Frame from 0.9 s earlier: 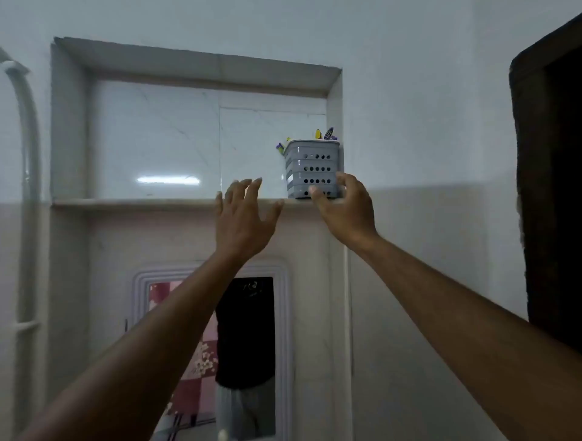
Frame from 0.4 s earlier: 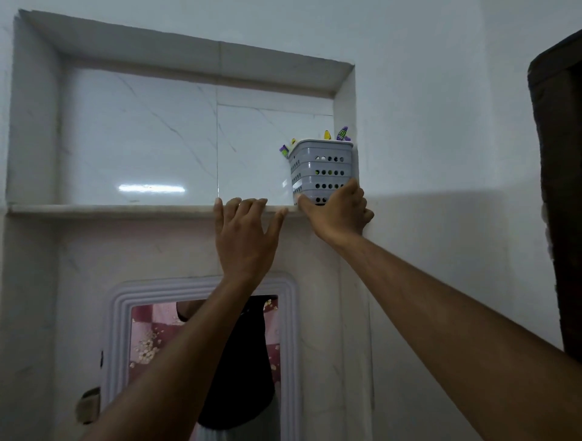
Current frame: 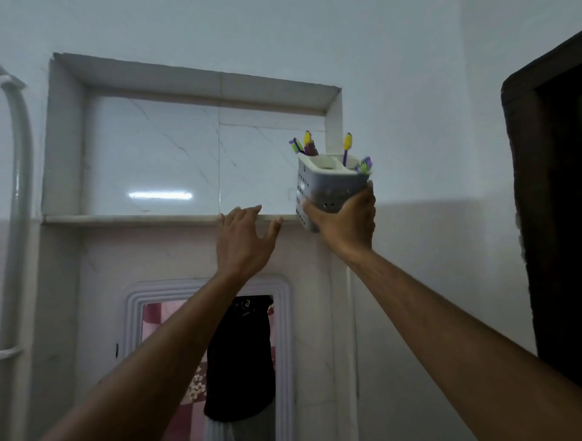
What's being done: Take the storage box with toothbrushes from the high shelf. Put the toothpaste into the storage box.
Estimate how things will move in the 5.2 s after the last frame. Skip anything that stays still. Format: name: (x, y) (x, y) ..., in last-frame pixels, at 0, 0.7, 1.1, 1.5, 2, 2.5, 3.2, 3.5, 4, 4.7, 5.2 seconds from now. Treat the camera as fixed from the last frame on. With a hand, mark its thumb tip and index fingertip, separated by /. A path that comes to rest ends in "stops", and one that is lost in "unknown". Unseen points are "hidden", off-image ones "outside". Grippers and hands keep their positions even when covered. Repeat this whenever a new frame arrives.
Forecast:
gray perforated toothbrush storage box: (331, 191) (396, 427) outside outside outside outside outside outside outside outside outside
left hand: (279, 216)/(258, 206) outside/(280, 402) outside outside outside outside outside outside outside outside outside
right hand: (301, 201)/(363, 181) (362, 421)/(418, 359) outside outside outside outside outside outside outside outside outside

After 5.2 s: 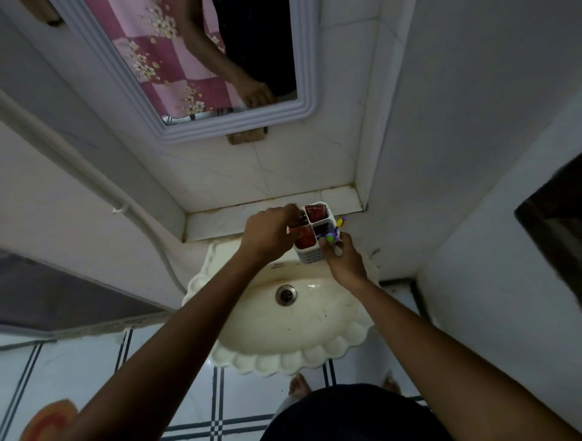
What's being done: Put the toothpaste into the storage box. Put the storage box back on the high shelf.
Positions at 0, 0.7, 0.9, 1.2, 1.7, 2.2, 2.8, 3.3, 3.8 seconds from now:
gray perforated toothbrush storage box: (314, 232) (312, 230) (312, 227) (318, 229) (344, 135) hidden hidden hidden hidden
red toothpaste tube with white cap: (316, 213) (317, 212) (318, 211) (324, 203) (352, 68) hidden hidden hidden hidden
flattened red toothpaste tube: (304, 237) (303, 238) (301, 236) (302, 222) (322, 78) hidden hidden hidden hidden
left hand: (299, 228)/(296, 214) (279, 214)/(270, 207) (270, 220)/(263, 209) (275, 222)/(268, 207) (275, 146)/(257, 119) unknown
right hand: (321, 236)/(331, 234) (289, 256)/(343, 220) (290, 251)/(336, 225) (295, 242)/(340, 214) (313, 132)/(382, 96) unknown

